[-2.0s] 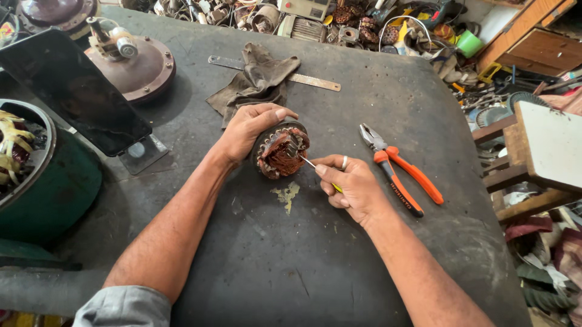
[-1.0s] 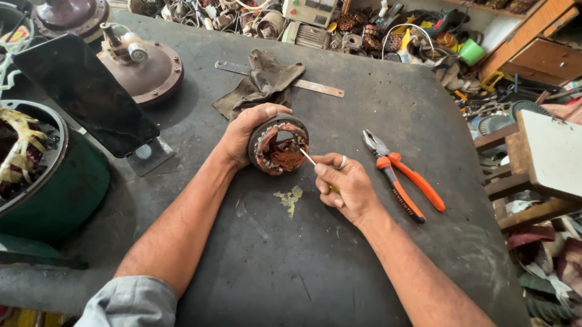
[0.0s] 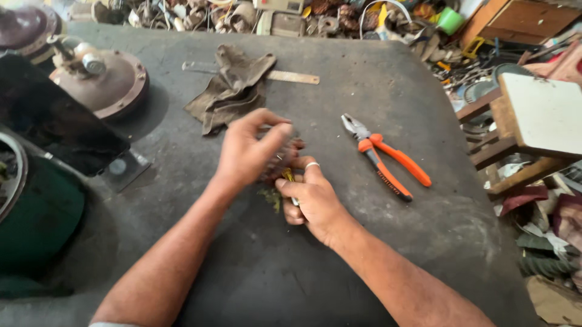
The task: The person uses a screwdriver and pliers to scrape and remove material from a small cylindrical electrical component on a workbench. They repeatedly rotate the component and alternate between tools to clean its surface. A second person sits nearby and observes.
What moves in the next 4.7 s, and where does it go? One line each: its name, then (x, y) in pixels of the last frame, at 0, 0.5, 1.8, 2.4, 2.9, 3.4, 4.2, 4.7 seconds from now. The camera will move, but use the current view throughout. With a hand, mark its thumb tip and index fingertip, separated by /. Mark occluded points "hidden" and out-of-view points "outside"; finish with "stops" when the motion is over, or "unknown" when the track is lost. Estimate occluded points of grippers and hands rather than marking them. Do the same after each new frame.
small copper-wound motor stator: (284, 154) (266, 146) (274, 153) (279, 153) (272, 153) (268, 155) (259, 147) (269, 152)
yellow-handled screwdriver: (289, 178) (325, 170) (336, 163) stops
orange-handled pliers: (380, 153) (380, 153) (329, 186) (306, 190) (309, 191) (305, 193) (288, 192) (390, 146)
left hand: (283, 129)/(286, 129) (256, 110)/(269, 114) (275, 121)/(281, 119) (284, 123)/(286, 122) (275, 124)/(281, 121) (272, 123)/(281, 122) (249, 112)/(269, 119) (265, 117)/(274, 118)
right hand: (281, 184)/(287, 169) (330, 177)/(333, 164) (351, 198)/(321, 181) (322, 208)/(317, 183) (322, 214)/(320, 196) (309, 206)/(305, 193) (299, 220)/(293, 201) (390, 170)/(396, 148)

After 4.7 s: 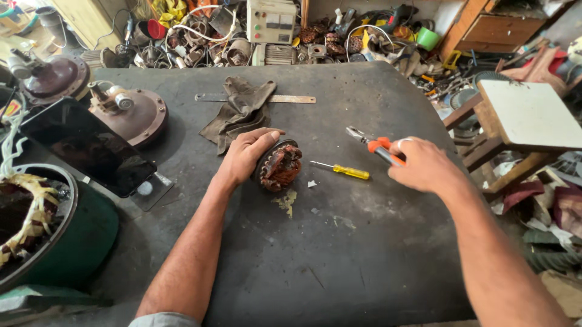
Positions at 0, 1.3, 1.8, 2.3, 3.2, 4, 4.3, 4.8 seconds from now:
yellow-handled screwdriver: (340, 169) (319, 165) (317, 169) (332, 165) (307, 181) (315, 173) (357, 155) (336, 165)
left hand: (274, 133)/(281, 134) (280, 137)/(284, 135) (278, 139)/(285, 138) (277, 140)/(284, 140) (274, 137)/(281, 139) (277, 143)/(283, 148) (274, 138)/(277, 149) (276, 132)/(278, 150)
right hand: (388, 172)/(391, 151) (319, 167)/(311, 162) (316, 174)/(310, 168) (328, 170)/(325, 162) (301, 204)/(291, 169) (310, 193)/(293, 181) (350, 167)/(345, 156) (336, 175)/(333, 157)

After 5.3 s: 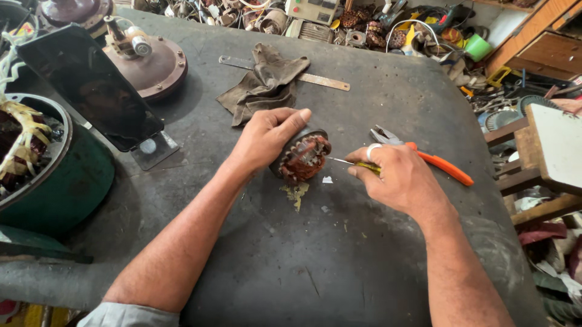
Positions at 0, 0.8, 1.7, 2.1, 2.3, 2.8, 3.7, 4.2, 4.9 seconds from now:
small copper-wound motor stator: (303, 155) (298, 150) (263, 122) (262, 124) (262, 123) (266, 125) (273, 129) (269, 131) (257, 131)
yellow-handled screwdriver: (358, 164) (359, 185) stops
orange-handled pliers: (416, 155) (414, 163) (317, 162) (310, 164) (310, 166) (302, 174) (313, 175) (313, 176) (307, 181)
left hand: (304, 115)/(307, 123) (291, 105)/(296, 118) (249, 86)/(259, 88) (250, 87)/(259, 89) (251, 87)/(260, 89) (256, 86)/(262, 92) (268, 88)/(267, 91) (270, 90)/(275, 94) (250, 93)/(267, 98)
right hand: (353, 169)/(351, 158) (410, 186)/(421, 168) (353, 171)/(331, 173) (342, 168)/(322, 172) (336, 169)/(318, 171) (319, 185)/(282, 182) (329, 198)/(319, 185) (328, 205)/(314, 183) (327, 211)/(311, 194)

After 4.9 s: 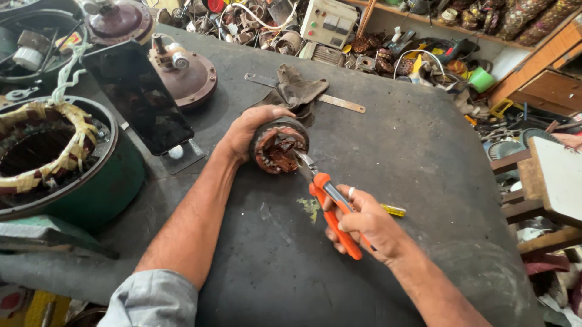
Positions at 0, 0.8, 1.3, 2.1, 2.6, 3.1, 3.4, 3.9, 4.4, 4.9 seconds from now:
small copper-wound motor stator: (279, 145) (294, 150) (295, 155) (291, 158) (292, 160) (288, 159) (286, 164) (306, 167) (306, 171) (311, 173)
orange-handled pliers: (327, 195) (330, 192) (404, 174) (412, 183) stops
left hand: (276, 111)/(290, 116) (299, 118)/(302, 119) (304, 124)/(294, 133) (294, 127)/(297, 137) (299, 127)/(295, 143) (293, 129)/(292, 149) (289, 148)/(282, 140) (320, 159)/(312, 145) (321, 146)/(304, 159) (332, 152)/(307, 165)
right hand: (343, 226)/(329, 208) (340, 222)/(338, 196) (408, 191)/(411, 168) (297, 200)/(314, 155) (306, 201)/(293, 158) (294, 211)/(293, 166) (285, 205)/(303, 170) (288, 192)/(306, 181) (293, 194)/(306, 183) (294, 194)/(303, 183)

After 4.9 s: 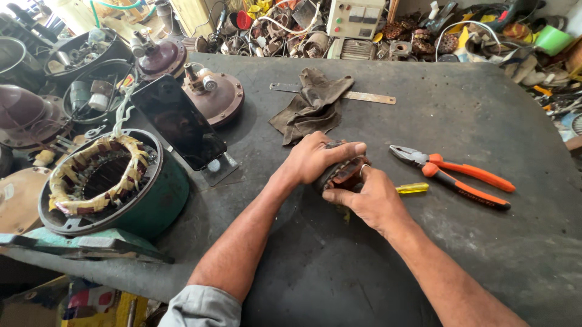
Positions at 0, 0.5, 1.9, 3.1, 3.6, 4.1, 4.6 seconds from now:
small copper-wound motor stator: (343, 173) (337, 176) (332, 171) (335, 173) (336, 171) (329, 170) (327, 170)
yellow-handled screwdriver: (403, 189) hidden (387, 179) (387, 180) (384, 180) (379, 180) (373, 181)
left hand: (360, 149)/(338, 165) (346, 156)/(341, 159) (335, 145)/(326, 149) (344, 148)/(332, 145) (343, 147)/(332, 141) (335, 142)/(331, 147) (329, 142)/(324, 149)
right hand: (328, 195)/(336, 183) (362, 200)/(360, 187) (379, 181)/(372, 172) (375, 182)/(370, 173) (377, 183)/(372, 175) (351, 180)/(356, 172) (366, 182)/(370, 176)

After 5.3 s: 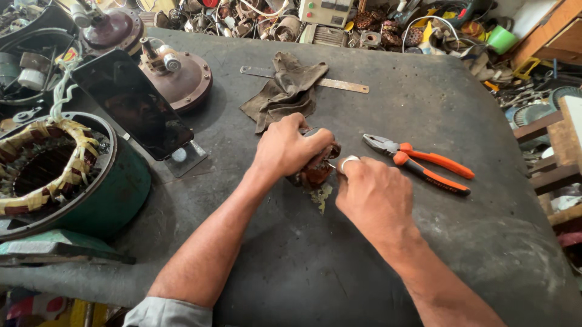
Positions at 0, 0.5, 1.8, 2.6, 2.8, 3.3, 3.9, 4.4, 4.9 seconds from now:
small copper-wound motor stator: (313, 162) (315, 163) (312, 157) (317, 156) (318, 157) (321, 158) (322, 151) stops
yellow-handled screwdriver: (336, 168) (347, 168) (344, 166) (364, 170) (368, 168) (355, 166) (330, 162) (375, 164) (381, 175)
left hand: (326, 137)/(302, 137) (331, 135)/(305, 132) (312, 132)/(305, 131) (319, 141)/(310, 130) (322, 141)/(312, 131) (329, 142)/(315, 131) (329, 125)/(316, 130) (322, 133)/(310, 132) (325, 126)/(313, 120)
right hand: (346, 178)/(345, 172) (349, 172)/(348, 167) (333, 164)/(338, 166) (358, 174)/(362, 161) (364, 172)/(368, 160) (349, 172)/(352, 162) (340, 180)/(336, 174) (374, 171)/(376, 159) (422, 177)/(423, 169)

